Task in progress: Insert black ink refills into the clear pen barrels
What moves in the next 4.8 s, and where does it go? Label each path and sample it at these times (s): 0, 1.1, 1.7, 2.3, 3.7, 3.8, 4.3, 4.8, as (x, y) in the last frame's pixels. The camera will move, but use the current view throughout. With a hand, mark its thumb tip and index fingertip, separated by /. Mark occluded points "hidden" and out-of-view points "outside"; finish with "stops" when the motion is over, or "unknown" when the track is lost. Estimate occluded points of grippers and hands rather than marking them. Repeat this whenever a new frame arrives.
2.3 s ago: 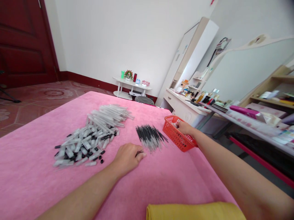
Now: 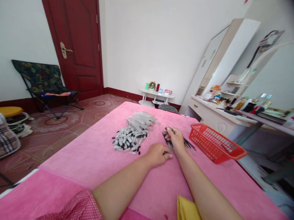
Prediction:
clear pen barrel: hidden hidden hidden hidden (151, 136) (151, 134) (153, 129) (155, 130)
black ink refill: hidden hidden hidden hidden hidden hidden (165, 136) (177, 123)
left hand: (173, 157)/(170, 157) (147, 129)/(147, 129) (140, 131)/(143, 129) (139, 131)/(141, 131) (156, 125)/(155, 123) (157, 126)/(156, 124) (157, 132)/(159, 129) (158, 133)/(160, 129)
right hand: (168, 128)/(166, 129) (165, 131)/(163, 135) (166, 131)/(164, 134) (166, 131)/(164, 134) (168, 141)/(169, 140) (169, 141)/(169, 140) (168, 142)/(168, 140) (173, 126)/(173, 127)

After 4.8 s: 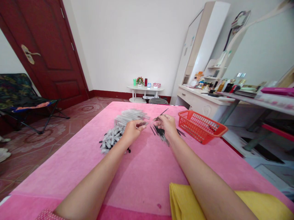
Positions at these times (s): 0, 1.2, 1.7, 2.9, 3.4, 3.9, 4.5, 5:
clear pen barrel: (142, 125) (137, 125) (126, 118) (139, 125) stops
black ink refill: (162, 114) (147, 123) (131, 115) hidden hidden hidden hidden hidden
black pen tip: hidden hidden (133, 138) (148, 124) (147, 124) (148, 124) (147, 124) hidden
left hand: (146, 127)/(147, 123) (140, 126)/(145, 124) (131, 118)/(133, 115) (140, 126)/(145, 124) stops
right hand: (159, 117)/(159, 118) (153, 122)/(151, 122) (131, 143)/(132, 141) (146, 126)/(147, 125) (146, 126)/(145, 125) (146, 125)/(146, 127) (146, 126)/(147, 127) (147, 125)/(148, 129)

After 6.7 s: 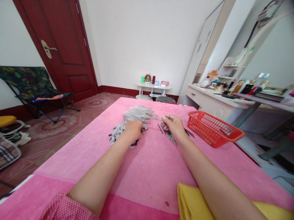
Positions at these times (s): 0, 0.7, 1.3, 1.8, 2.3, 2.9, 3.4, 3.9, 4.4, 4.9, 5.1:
clear pen barrel: (158, 120) (159, 117) (158, 118) (159, 118) (157, 118) (158, 116) (160, 121) (156, 122) (202, 112) hidden hidden
translucent pen cap: hidden (133, 115) (134, 114) (137, 117) (137, 116) (138, 115) (143, 116) (149, 118) hidden hidden hidden
left hand: (141, 136)/(142, 133) (140, 117)/(137, 116) (135, 112)/(136, 111) (143, 118)/(140, 116) (142, 115)/(142, 116) (140, 115)/(141, 116) (148, 115)/(144, 116) (151, 117)/(149, 118) (143, 116)/(142, 116) (139, 124)/(142, 122) (140, 127)/(142, 125)
right hand: (163, 117)/(163, 121) (164, 116)/(164, 120) (163, 115)/(163, 120) (164, 115)/(165, 120) (162, 117)/(162, 119) (166, 117)/(164, 116) (163, 120)/(165, 123) (160, 125)/(161, 128) (204, 113)/(207, 112) (179, 117)/(178, 117) (168, 125)/(167, 126)

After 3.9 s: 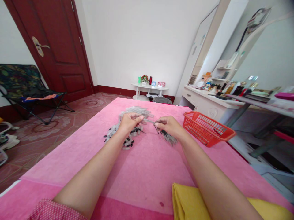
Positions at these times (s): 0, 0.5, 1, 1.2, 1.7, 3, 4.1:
clear pen barrel: (152, 122) (196, 112) hidden hidden hidden hidden hidden
clear pen barrel: hidden hidden hidden hidden (138, 123) (131, 117) (142, 124)
black ink refill: hidden hidden hidden hidden (154, 128) (138, 113) (145, 124)
black pen tip: hidden hidden hidden hidden hidden (145, 126) (155, 124)
left hand: (146, 117)/(144, 118) (139, 116)/(138, 116) (135, 124)/(138, 123) (136, 127)/(138, 126) (139, 125)/(141, 123) (135, 117)/(136, 115) (142, 125)/(145, 124)
right hand: (155, 125)/(156, 129) (198, 114)/(201, 113) (174, 117)/(173, 117) (164, 125)/(163, 126) (162, 131)/(161, 131) (145, 128)/(143, 128) (154, 125)/(153, 124)

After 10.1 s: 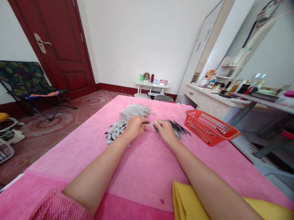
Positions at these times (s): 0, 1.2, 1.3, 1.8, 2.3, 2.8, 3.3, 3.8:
clear pen barrel: (147, 125) (147, 124) (147, 124) (147, 125) (148, 124) (148, 124) (147, 124) (156, 116)
left hand: (146, 125)/(151, 123) (146, 125)/(150, 124) (146, 125)/(150, 123) (146, 126)/(151, 124) (146, 125)/(151, 123) (146, 125)/(151, 123) (146, 126)/(151, 124) (137, 118)/(140, 117)
right hand: (155, 122)/(155, 129) (154, 123)/(155, 130) (155, 123)/(155, 130) (152, 125)/(152, 130) (155, 122)/(155, 129) (155, 123)/(155, 130) (152, 126)/(152, 127) (162, 120)/(160, 122)

